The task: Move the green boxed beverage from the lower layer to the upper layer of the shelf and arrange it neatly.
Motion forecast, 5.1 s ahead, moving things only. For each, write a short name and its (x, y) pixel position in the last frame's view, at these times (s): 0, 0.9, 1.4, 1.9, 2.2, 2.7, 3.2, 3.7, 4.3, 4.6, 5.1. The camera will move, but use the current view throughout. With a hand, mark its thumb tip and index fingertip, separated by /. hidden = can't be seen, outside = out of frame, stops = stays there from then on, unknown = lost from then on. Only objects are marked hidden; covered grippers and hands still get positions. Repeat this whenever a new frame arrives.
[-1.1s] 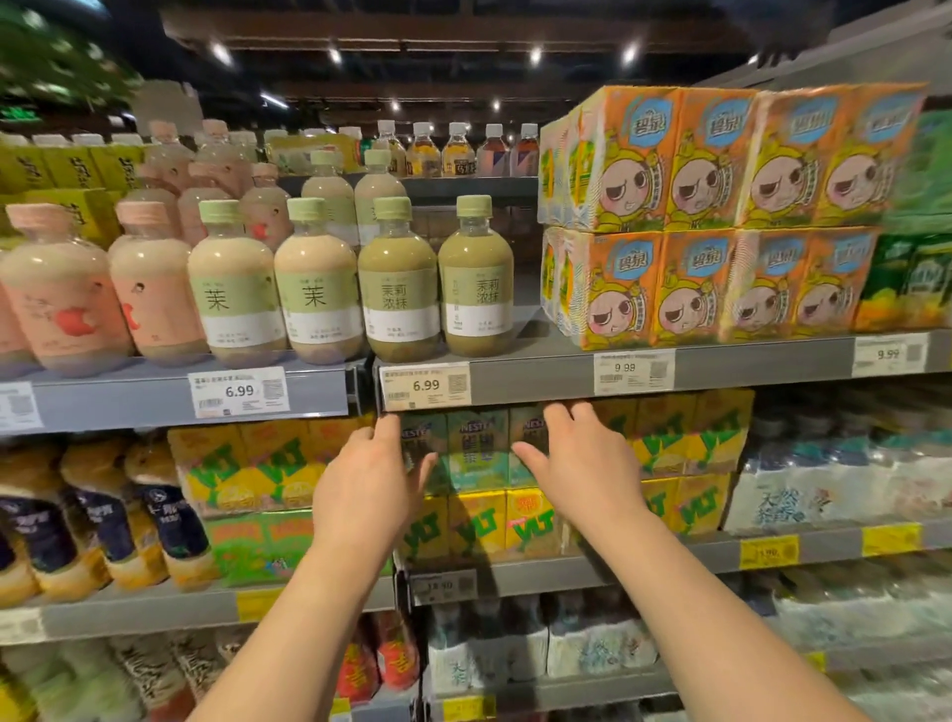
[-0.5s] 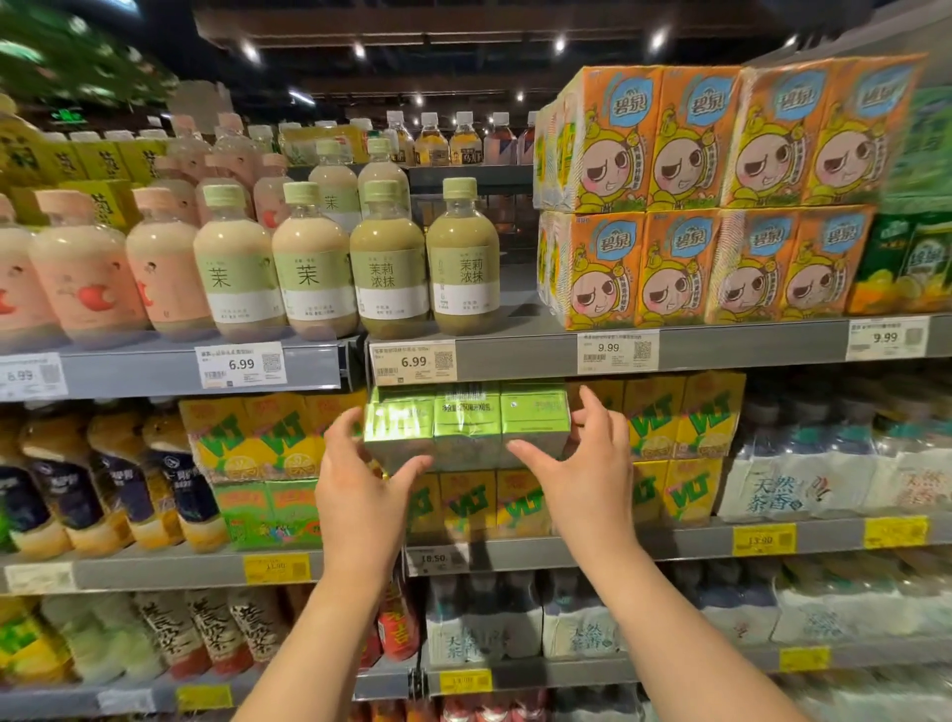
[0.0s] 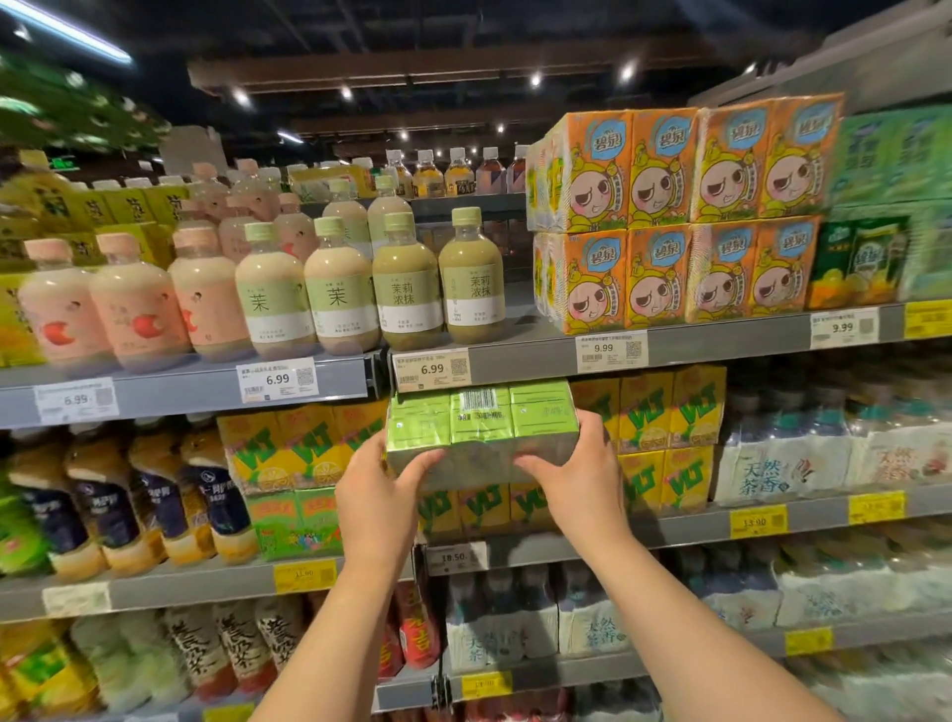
green Nestea carton three-pack: (482, 435) (667, 521) outside outside outside (877, 174) (851, 173) (837, 169) (837, 159) (837, 159) hidden
left hand: (436, 447)/(408, 449) (592, 553)/(546, 491) outside outside outside outside outside/(940, 121) outside outside/(933, 391) outside/(860, 547) outside
right hand: (516, 457)/(565, 415) (771, 610)/(897, 574) outside outside outside outside outside outside outside outside/(934, 516) outside/(654, 706)

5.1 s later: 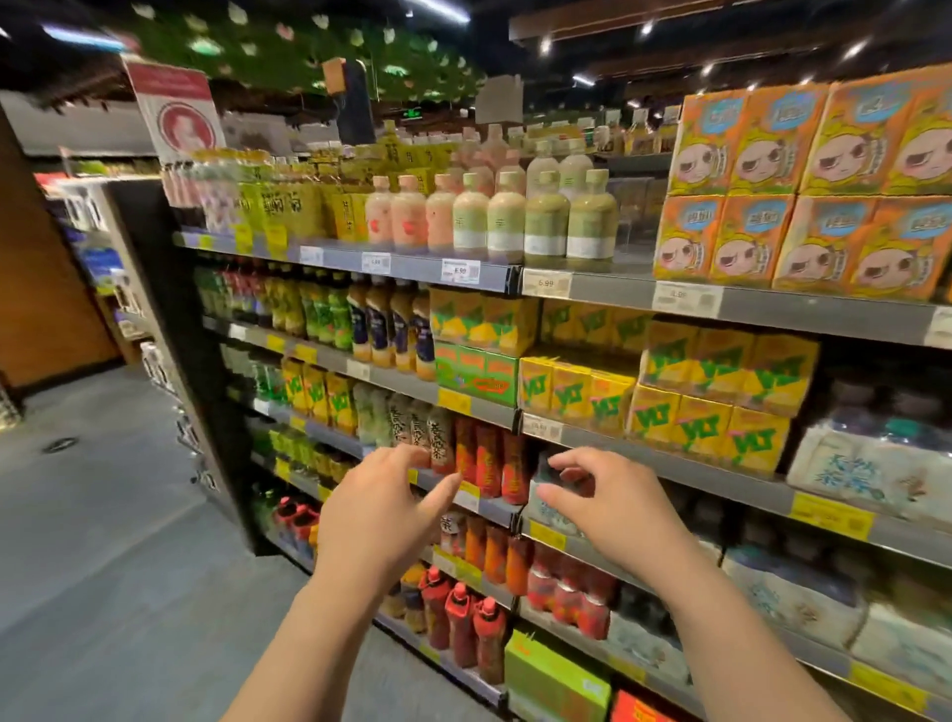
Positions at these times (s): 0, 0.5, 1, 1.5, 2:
yellow VLT carton three-pack: (476, 320) (476, 320) (476, 320) (475, 322) (520, 332)
left hand: (463, 468)/(430, 449) (449, 374)/(423, 354) (450, 326)/(421, 311) (451, 312)/(426, 316) (494, 324)/(470, 326)
right hand: (536, 481)/(544, 455) (518, 374)/(530, 361) (510, 326)/(536, 329) (487, 319)/(522, 326) (531, 333)/(562, 330)

